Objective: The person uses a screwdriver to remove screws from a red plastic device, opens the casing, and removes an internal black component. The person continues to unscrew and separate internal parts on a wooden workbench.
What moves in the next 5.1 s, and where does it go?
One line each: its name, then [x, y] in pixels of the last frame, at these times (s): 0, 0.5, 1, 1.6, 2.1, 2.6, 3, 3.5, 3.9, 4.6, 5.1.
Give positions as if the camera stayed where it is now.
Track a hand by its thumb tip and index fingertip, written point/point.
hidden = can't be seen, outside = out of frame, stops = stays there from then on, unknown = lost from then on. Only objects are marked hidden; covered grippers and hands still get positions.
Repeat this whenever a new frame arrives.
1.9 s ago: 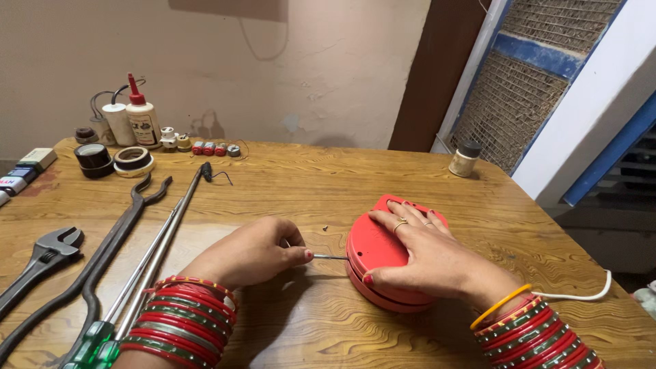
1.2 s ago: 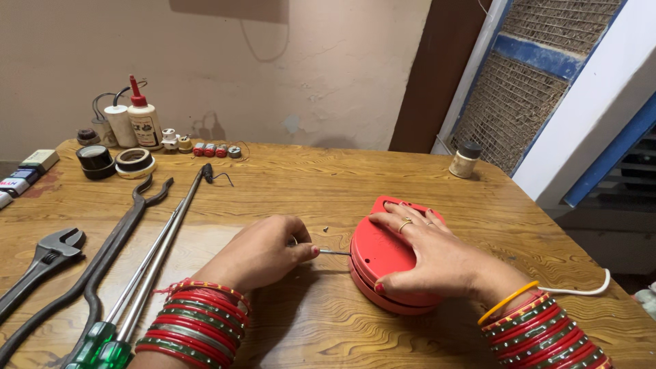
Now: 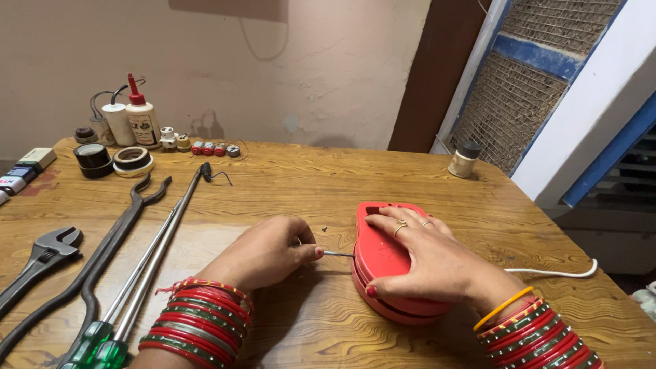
small teal tester screwdriver: [322, 252] [323, 253] [323, 252] [323, 246] [326, 248] [318, 234] [313, 218] [306, 195] [418, 192] [484, 234] [412, 195]
red plastic casing cover with handle: [398, 256] [397, 257] [394, 254] [394, 251] [392, 251] [393, 254] [396, 253] [416, 258] stops
left hand: [320, 252]/[309, 251] [323, 253]/[309, 253] [323, 252]/[312, 251] [322, 246]/[310, 244] [322, 249]/[310, 247] [315, 234]/[303, 235] [310, 217]/[297, 220] [301, 197]/[299, 193] [415, 209]/[413, 186] [374, 192]/[369, 174] [413, 210]/[403, 193]
right hand: [375, 290]/[370, 214] [363, 255]/[400, 201] [370, 278]/[389, 206] [378, 284]/[379, 208] [364, 268]/[387, 205] [364, 273]/[380, 207] [363, 274]/[380, 206] [391, 210]/[408, 178] [425, 175]/[413, 188] [473, 217]/[484, 224] [410, 181]/[412, 196]

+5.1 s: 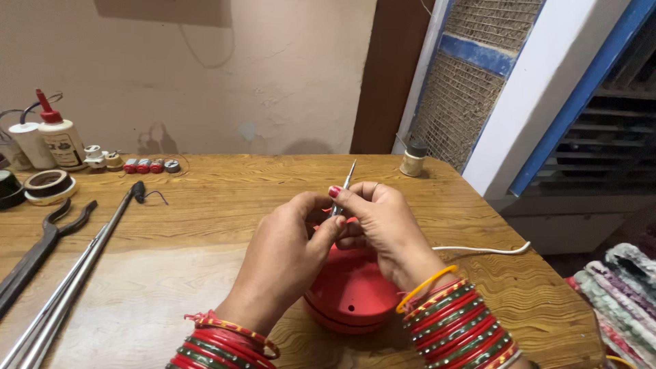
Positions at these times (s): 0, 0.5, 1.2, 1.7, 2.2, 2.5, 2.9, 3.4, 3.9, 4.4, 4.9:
small teal tester screwdriver: [339, 203] [222, 210] [213, 234] [207, 251] stops
red plastic casing cover with handle: [351, 279] [351, 279] [351, 279] [359, 262] [377, 255] [380, 253] [374, 245] [343, 234] [290, 244] [281, 258] [273, 246]
left hand: [337, 219]/[330, 202] [222, 223]/[212, 212] [256, 224]/[238, 211] [338, 225]/[298, 209] [349, 211]/[310, 202] [352, 204]/[314, 198] [342, 191]/[307, 186] [294, 173]/[272, 174] [247, 184]/[234, 178] [225, 205]/[253, 208] [228, 210]/[246, 207]
right hand: [337, 188]/[343, 203] [354, 190]/[360, 197] [361, 207]/[363, 211] [369, 213]/[362, 223] [392, 204]/[380, 220] [398, 200]/[381, 214] [400, 188]/[383, 201] [382, 174]/[361, 184] [331, 212]/[319, 193] [328, 216]/[321, 196] [317, 205]/[313, 179]

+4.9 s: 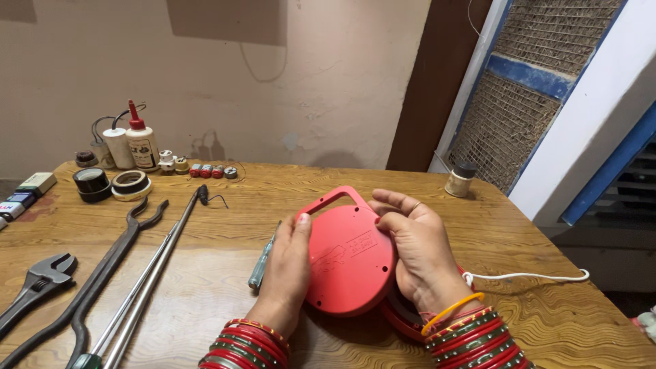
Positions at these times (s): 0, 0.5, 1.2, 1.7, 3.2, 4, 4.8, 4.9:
red plastic casing cover with handle: [345, 254] [338, 251] [306, 241] [297, 225] [329, 237] [339, 234] [338, 226] [330, 225]
left hand: [300, 218]/[311, 217] [294, 234]/[305, 233] [268, 214]/[275, 201] [268, 204]/[267, 182] [346, 271]/[345, 253] [348, 258]/[350, 242] [332, 240]/[333, 223] [324, 233]/[326, 215]
right hand: [379, 220]/[376, 195] [378, 223]/[375, 197] [358, 211]/[337, 209] [356, 216]/[331, 203] [377, 219]/[343, 217] [379, 222]/[344, 220] [381, 218]/[353, 215] [384, 216]/[351, 211]

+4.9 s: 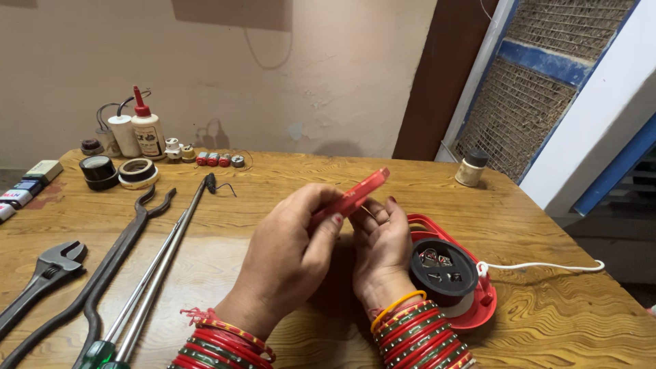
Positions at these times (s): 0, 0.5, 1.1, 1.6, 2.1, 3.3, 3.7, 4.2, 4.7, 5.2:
small teal tester screwdriver: [262, 252] [262, 252] [262, 252] [262, 252] hidden hidden [286, 216] [271, 218] [244, 222] [244, 222]
red plastic casing cover with handle: [340, 207] [298, 179] [283, 189] [318, 174] [361, 153] [364, 177] stops
left hand: [335, 216]/[336, 197] [278, 172]/[286, 161] [227, 165]/[234, 151] [272, 178]/[281, 167] [349, 176]/[357, 169] [312, 170]/[305, 157] [279, 232]/[272, 222] [238, 224]/[233, 218] [294, 301]/[295, 288] [278, 225]/[276, 227]
right hand: [393, 200]/[359, 194] [397, 188]/[361, 185] [334, 206]/[330, 197] [374, 185]/[368, 180] [469, 154]/[445, 156] [376, 209]/[380, 189] [337, 251]/[339, 222] [350, 248]/[352, 232] stops

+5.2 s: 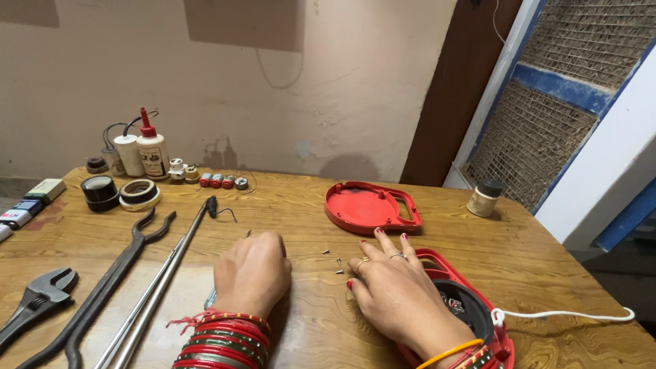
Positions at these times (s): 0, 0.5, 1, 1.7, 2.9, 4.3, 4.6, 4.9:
left hand: [277, 256]/[274, 258] [323, 258]/[334, 249] [285, 259]/[292, 260] [339, 270]/[351, 256] [323, 281]/[337, 266] [325, 266]/[329, 232] [334, 253]/[337, 227] [363, 253]/[357, 244]
right hand: [353, 286]/[352, 264] [355, 286]/[355, 259] [353, 287]/[352, 263] [370, 282]/[361, 257] [386, 273]/[372, 249] [432, 246]/[428, 235] [490, 242]/[491, 241] [486, 255]/[495, 273]

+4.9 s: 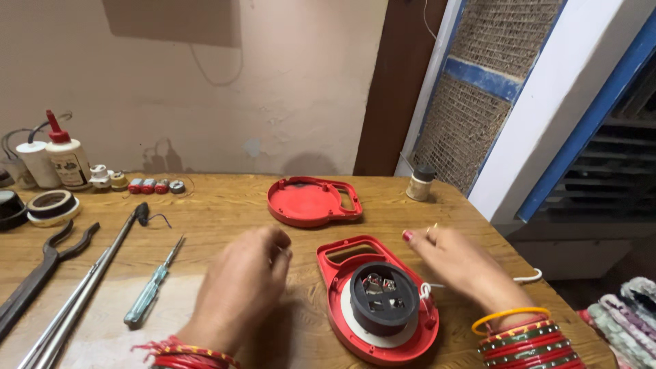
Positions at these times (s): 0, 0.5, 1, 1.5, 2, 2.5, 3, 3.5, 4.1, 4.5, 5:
red cord reel base with black hub and white cord: [379, 300] [379, 299] [349, 302] [311, 300] [312, 298] [319, 295] [319, 295] [319, 295] [319, 295] [319, 295] [326, 293]
left hand: [287, 250]/[282, 241] [328, 285]/[317, 292] [295, 284]/[287, 292] [262, 275]/[255, 277] [257, 273]/[248, 277] [249, 271]/[249, 271] [249, 271]/[250, 270] [251, 268]/[256, 263] [256, 264]/[260, 266] [257, 240]/[253, 241] [337, 291]/[316, 248]
right hand: [411, 237]/[422, 254] [403, 237]/[428, 274] [380, 250]/[414, 289] [354, 254]/[379, 288] [368, 257]/[403, 296] [370, 250]/[401, 290] [364, 251]/[392, 289] [371, 250]/[395, 291] [369, 251]/[382, 275] [384, 239]/[384, 249] [368, 242]/[363, 229]

